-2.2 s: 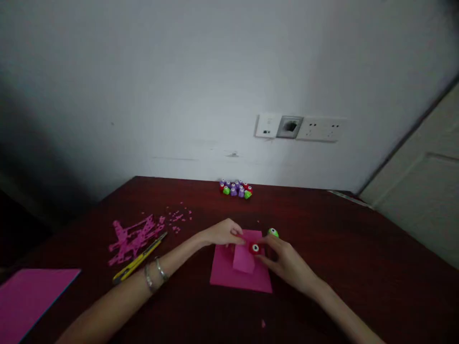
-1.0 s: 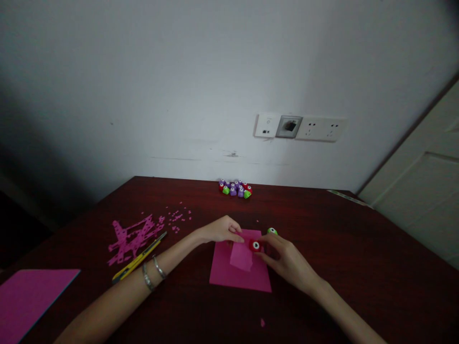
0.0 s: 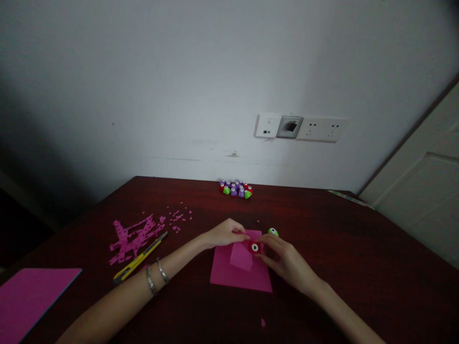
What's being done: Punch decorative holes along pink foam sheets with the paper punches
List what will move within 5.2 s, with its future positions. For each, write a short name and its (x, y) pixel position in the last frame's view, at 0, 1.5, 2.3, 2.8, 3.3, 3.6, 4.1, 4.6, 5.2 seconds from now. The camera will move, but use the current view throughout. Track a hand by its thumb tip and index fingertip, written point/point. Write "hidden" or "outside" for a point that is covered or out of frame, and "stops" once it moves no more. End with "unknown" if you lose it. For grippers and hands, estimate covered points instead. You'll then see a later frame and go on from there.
red paper punch: (254, 247) (255, 248) (256, 246) (258, 247) (262, 243) (270, 235) (284, 245) (284, 247) (284, 249)
left hand: (251, 239)/(248, 242) (251, 238)/(249, 241) (252, 237)/(248, 240) (250, 239)/(247, 241) (248, 236)/(244, 239) (249, 238)/(245, 242) (246, 241)/(247, 240) (247, 243)/(242, 246) (242, 235)/(245, 231)
right hand: (260, 255)/(254, 246) (261, 255)/(255, 244) (263, 254)/(257, 243) (264, 255)/(257, 243) (268, 250)/(262, 243) (273, 242)/(269, 236) (288, 250)/(284, 247) (288, 251)/(283, 247) (290, 254)/(284, 239)

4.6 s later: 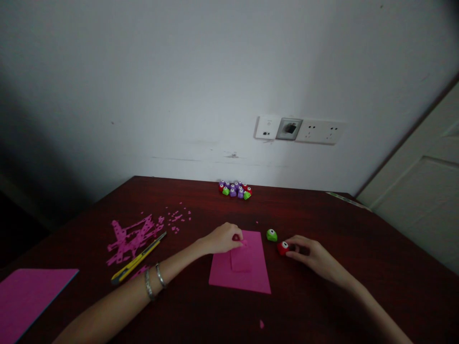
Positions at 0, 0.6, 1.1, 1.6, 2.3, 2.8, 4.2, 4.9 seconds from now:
red paper punch: (221, 188) (221, 188) (221, 188) (220, 188) (220, 187) (219, 178) (255, 248) (266, 247)
left hand: (246, 244)/(241, 246) (241, 235)/(244, 232) (220, 195)/(222, 190) (222, 190)/(220, 191) (223, 190)/(221, 191) (218, 180)/(217, 179) (246, 251)/(253, 243) (244, 241)/(245, 236)
right hand: (287, 252)/(281, 248) (289, 255)/(283, 241) (301, 230)/(302, 241) (298, 234)/(298, 241) (298, 236)/(297, 240) (298, 236)/(296, 240) (266, 258)/(263, 244) (266, 254)/(265, 248)

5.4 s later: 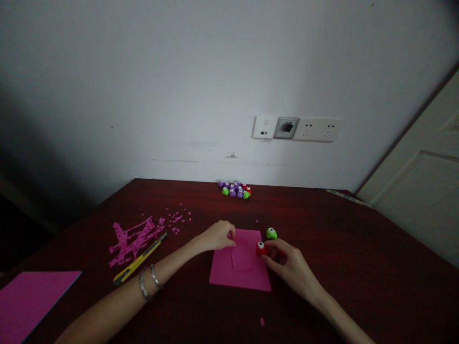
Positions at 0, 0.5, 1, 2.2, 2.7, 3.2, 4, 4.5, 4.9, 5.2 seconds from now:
small pink foam sheet: (242, 255) (244, 255) (245, 256) (245, 258) (244, 261) (242, 265) stops
red paper punch: (261, 248) (261, 251) (260, 251) (254, 262) stops
left hand: (235, 245)/(234, 241) (239, 241)/(238, 240) (240, 242)/(239, 241) (241, 246)/(240, 246) (242, 248)/(241, 248) (240, 255)/(238, 242) (254, 248)/(244, 264) (262, 264)/(248, 274) (263, 267)/(245, 270) (260, 269)/(245, 270)
right hand: (265, 255)/(261, 250) (264, 258)/(262, 253) (263, 258)/(261, 252) (258, 270)/(254, 263) (258, 272)/(253, 263) (261, 274)/(253, 265) (250, 255)/(254, 261) (250, 256)/(252, 261) (248, 255)/(250, 260) (246, 255)/(251, 261)

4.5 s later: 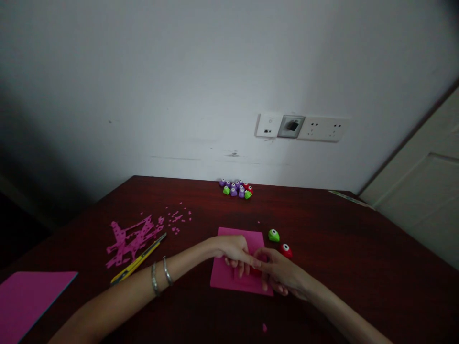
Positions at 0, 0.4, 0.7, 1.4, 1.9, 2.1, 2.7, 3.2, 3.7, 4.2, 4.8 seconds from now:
red paper punch: (256, 269) (256, 270) (256, 269) (255, 269) (254, 268) (254, 267) (256, 268) (270, 274) (293, 276) stops
left hand: (265, 268)/(250, 278) (266, 271)/(246, 274) (263, 273)/(246, 273) (256, 269)/(245, 259) (245, 272)/(243, 258) (244, 273)/(243, 258) (244, 274)/(244, 257) (244, 274)/(243, 256) (243, 274)/(243, 257) (244, 273)/(242, 257) (233, 209)/(231, 208)
right hand: (252, 259)/(253, 264) (250, 258)/(252, 263) (248, 258)/(252, 264) (249, 260)/(258, 262) (251, 261)/(256, 263) (253, 271)/(253, 261) (259, 275)/(257, 273) (274, 283)/(271, 279) (299, 282)/(297, 280) (298, 286)/(296, 277) (305, 235)/(313, 249)

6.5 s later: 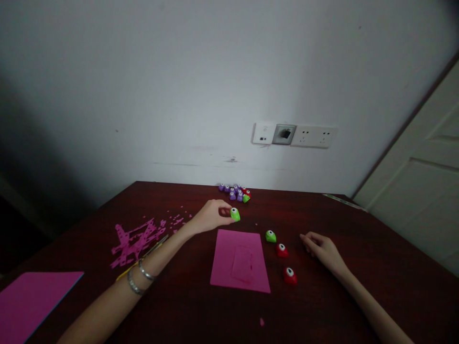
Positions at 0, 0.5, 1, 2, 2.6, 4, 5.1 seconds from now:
small pink foam sheet: (242, 264) (242, 264) (242, 264) (242, 264) (244, 262) (245, 254) (246, 259)
green paper punch: (235, 214) (242, 228) (255, 247) (263, 262) (263, 263) (260, 261) (256, 267)
left hand: (236, 220)/(235, 215) (243, 235)/(242, 231) (256, 258)/(256, 252) (244, 256)/(241, 244) (242, 253)/(241, 247) (242, 245)/(240, 242) (243, 249)/(241, 247)
right hand: (300, 235)/(308, 248) (289, 237)/(290, 242) (257, 262)/(255, 245) (266, 269)/(263, 264) (268, 269)/(262, 265) (262, 269)/(260, 263) (261, 275)/(253, 267)

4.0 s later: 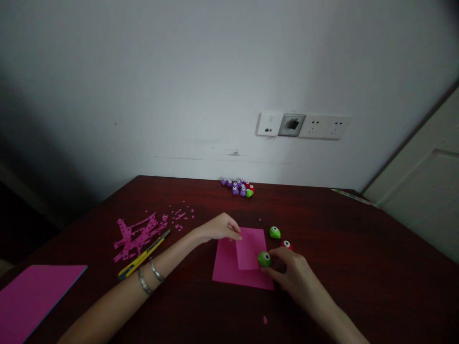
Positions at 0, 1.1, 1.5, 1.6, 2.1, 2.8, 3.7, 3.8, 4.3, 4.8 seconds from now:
small pink foam sheet: (248, 252) (248, 256) (248, 260) (248, 260) (247, 263) stops
green paper punch: (264, 259) (260, 266) (259, 269) (259, 270) (258, 270) (259, 272) stops
left hand: (245, 241)/(242, 238) (246, 245)/(244, 243) (246, 248)/(245, 247) (246, 249)/(245, 248) (245, 251)/(242, 251) (247, 252)/(247, 254) (248, 255)/(248, 239) (250, 250)/(248, 240) (264, 252)/(249, 264) (257, 250)/(248, 262)
right hand: (266, 266)/(264, 260) (265, 272)/(256, 264) (263, 276)/(256, 270) (263, 277)/(256, 271) (265, 279)/(255, 270) (266, 280)/(257, 274) (264, 280)/(257, 269) (261, 274)/(257, 264) (255, 260)/(256, 264) (254, 262)/(258, 266)

